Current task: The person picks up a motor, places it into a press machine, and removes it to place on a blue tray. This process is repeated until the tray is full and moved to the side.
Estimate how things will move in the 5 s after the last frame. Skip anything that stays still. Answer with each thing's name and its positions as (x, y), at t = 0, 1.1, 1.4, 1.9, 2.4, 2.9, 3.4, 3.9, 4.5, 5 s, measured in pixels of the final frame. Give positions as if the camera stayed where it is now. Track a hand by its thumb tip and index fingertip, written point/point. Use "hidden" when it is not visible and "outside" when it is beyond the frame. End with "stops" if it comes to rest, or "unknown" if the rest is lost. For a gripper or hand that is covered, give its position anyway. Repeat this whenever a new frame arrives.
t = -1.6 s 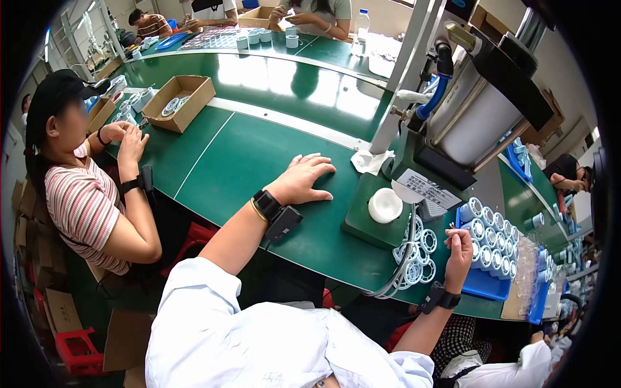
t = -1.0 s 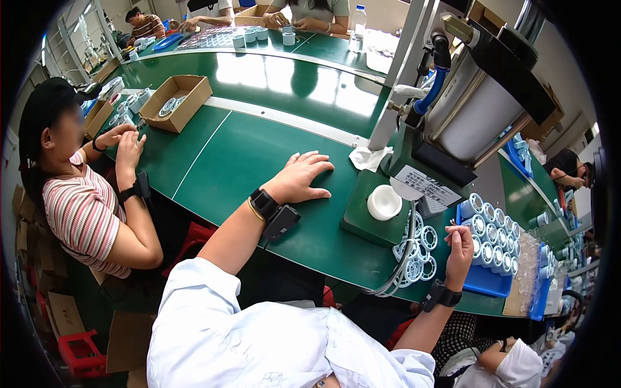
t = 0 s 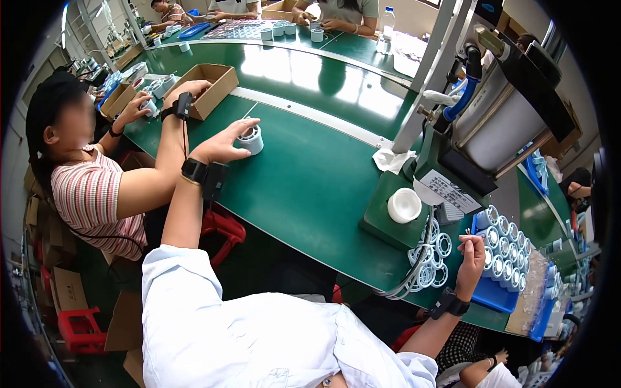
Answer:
light blue cylindrical motor: (250, 139) (407, 194) (407, 195) (401, 202) (415, 196) (509, 302) (513, 296) stops
light blue cylindrical motor: hidden hidden hidden hidden hidden hidden hidden hidden (214, 133) (245, 144)
left hand: (256, 151)/(263, 126) (411, 221)/(414, 180) (411, 223)/(411, 184) (341, 174)/(339, 146) (342, 172)/(344, 147) (331, 170)/(337, 146) (329, 169)/(336, 146) (339, 177)/(343, 152) (341, 176)/(344, 154) (249, 157)/(250, 122)
right hand: (469, 241)/(463, 241) (467, 239)/(461, 237) (459, 229)/(456, 224) (440, 224)/(443, 209) (406, 200)/(418, 183) (502, 294)/(517, 294) (507, 293)/(521, 294) (467, 245)/(465, 242) stops

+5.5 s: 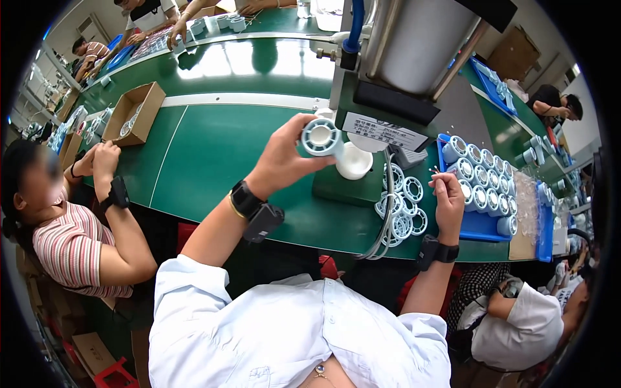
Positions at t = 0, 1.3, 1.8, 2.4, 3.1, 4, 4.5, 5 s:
light blue cylindrical motor: (321, 138) (355, 157) (498, 219) (503, 224) stops
light blue cylindrical motor: hidden hidden hidden (150, 148) (179, 147) (358, 149) (352, 157) (387, 139)
left hand: (329, 159)/(319, 123) (288, 147)/(287, 124) (279, 147)/(282, 124) (293, 147)/(292, 123) (187, 162)/(175, 131) (357, 171)/(346, 138) (293, 146)/(286, 122) (287, 150)/(287, 126)
right hand: (438, 179)/(432, 178) (349, 163)/(359, 143) (485, 214)/(504, 211) (458, 192)/(458, 185) (437, 182)/(434, 179) (419, 172)/(417, 164) (397, 168)/(400, 151) (374, 156)/(394, 133)

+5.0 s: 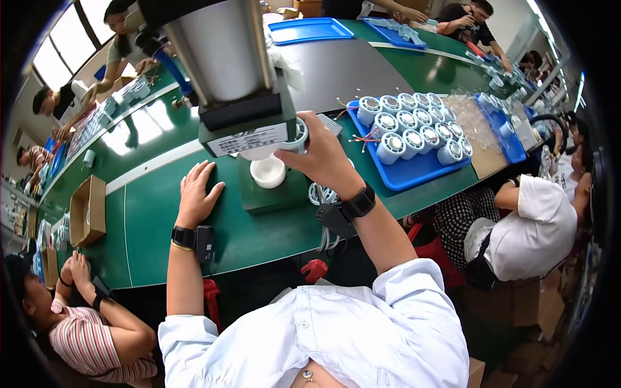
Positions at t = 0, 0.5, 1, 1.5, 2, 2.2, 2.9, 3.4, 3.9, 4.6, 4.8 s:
light blue cylindrical motor: (294, 136) (441, 158) stops
light blue cylindrical motor: hidden hidden (118, 235) (126, 235) (194, 193) (251, 161) (273, 166) (270, 162) (416, 163) (425, 161) (425, 161)
left hand: (220, 187)/(212, 165) (220, 188)/(212, 165) (226, 187)/(217, 166) (136, 238)/(122, 218) (211, 204)/(195, 180) (273, 173)/(251, 147) (221, 169)/(211, 153) (225, 185)/(219, 166) (220, 189)/(214, 168) (212, 189)/(209, 171) (175, 184)/(172, 173)
right hand: (284, 157)/(295, 127) (432, 165)/(448, 145) (359, 148)/(356, 144) (359, 153)/(355, 151) (355, 150)/(349, 149) (356, 152)/(351, 150) (331, 149)/(323, 140) (262, 177)/(266, 154) (404, 172)/(418, 146) (460, 116)/(469, 104) (476, 107)/(476, 99)

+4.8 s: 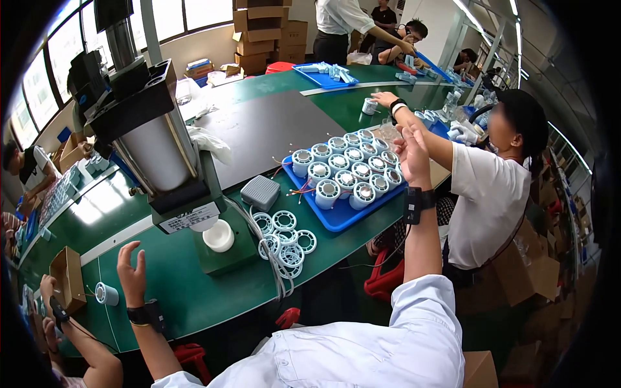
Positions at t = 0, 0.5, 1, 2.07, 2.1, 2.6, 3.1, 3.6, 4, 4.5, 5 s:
light blue cylindrical motor: (107, 294) (107, 294) (107, 294) (151, 268) (156, 266) (225, 219) (227, 227) (256, 196) (341, 204) (348, 203) (348, 203)
left hand: (143, 254)/(139, 243) (140, 277)/(137, 269) (143, 298)/(137, 289) (163, 276)/(147, 257) (169, 274)/(152, 254) (233, 237)/(209, 218) (171, 242)/(162, 230) (175, 255)/(171, 244) (174, 254)/(170, 244) (280, 239)/(285, 225) (257, 177)/(257, 171)
right hand: (404, 129)/(405, 121) (396, 130)/(395, 122) (321, 117)/(326, 104) (272, 185)/(262, 165) (275, 193)/(264, 171) (283, 217)/(276, 201) (264, 208)/(258, 198) (245, 216)/(251, 181) (342, 214)/(351, 191) (381, 200)/(376, 199) (368, 199)/(366, 192)

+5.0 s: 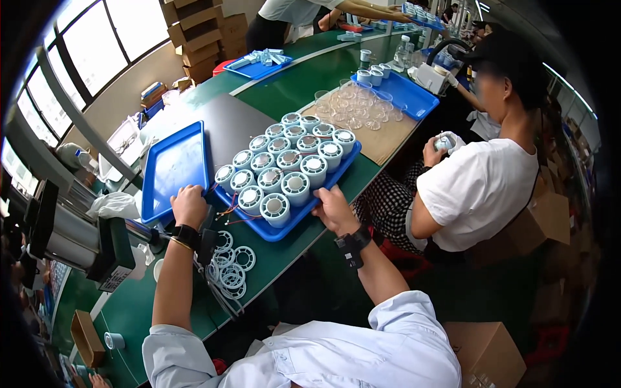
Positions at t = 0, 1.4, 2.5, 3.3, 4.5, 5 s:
light blue cylindrical motor: (115, 340) (115, 340) hidden (169, 309) (205, 318) (173, 275)
blue plastic tray: (285, 178) (264, 93) (199, 146) stops
blue plastic tray: (176, 172) (240, 162) (258, 194) stops
left hand: (200, 199)/(199, 193) (215, 245)/(223, 238) (124, 329)/(109, 314) (185, 313)/(160, 294) (212, 328)/(191, 310) (182, 295)/(158, 273)
right hand: (315, 190)/(312, 182) (288, 132)/(283, 132) (298, 220)/(297, 211) (258, 250)/(249, 239) (205, 333)/(181, 309) (220, 262)/(214, 230)

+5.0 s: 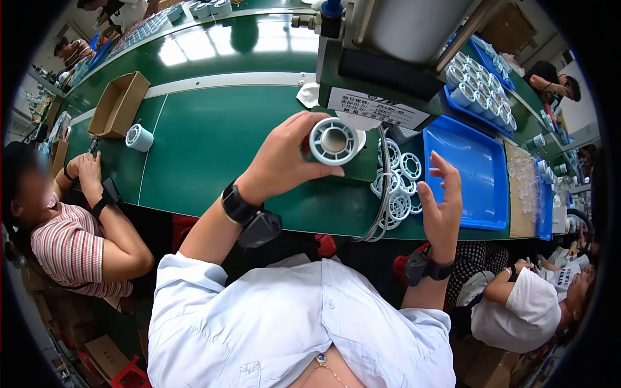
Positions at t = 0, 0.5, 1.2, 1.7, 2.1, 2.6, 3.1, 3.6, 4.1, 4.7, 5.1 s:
light blue cylindrical motor: (334, 142) (349, 129) (343, 138) (458, 155) (504, 167) (504, 162) stops
light blue cylindrical motor: (139, 138) (139, 138) (145, 139) (241, 137) (268, 147) (333, 125) (346, 136) (346, 136) (438, 146) (488, 156) (491, 153)
light blue cylindrical motor: (122, 148) (122, 148) (122, 148) (122, 148) (122, 148) (122, 148) (122, 148) (137, 152) (246, 146) (268, 140) (374, 130)
left hand: (336, 174)/(333, 128) (347, 155)/(344, 120) (149, 150)/(143, 121) (243, 149)/(237, 117) (266, 171)/(265, 134) (336, 150)/(330, 112) (322, 141)/(310, 106) (143, 155)/(138, 136) (236, 158)/(236, 122) (268, 162)/(259, 132) (337, 153)/(328, 117)
right hand: (411, 188)/(429, 157) (428, 195)/(436, 175) (401, 143)/(396, 129) (366, 134)/(380, 107) (496, 164)/(511, 157) (435, 165)/(449, 136) (393, 146)/(393, 126) (373, 142)/(378, 130) (351, 127)/(372, 92) (484, 159)/(497, 141) (415, 156)/(426, 126)

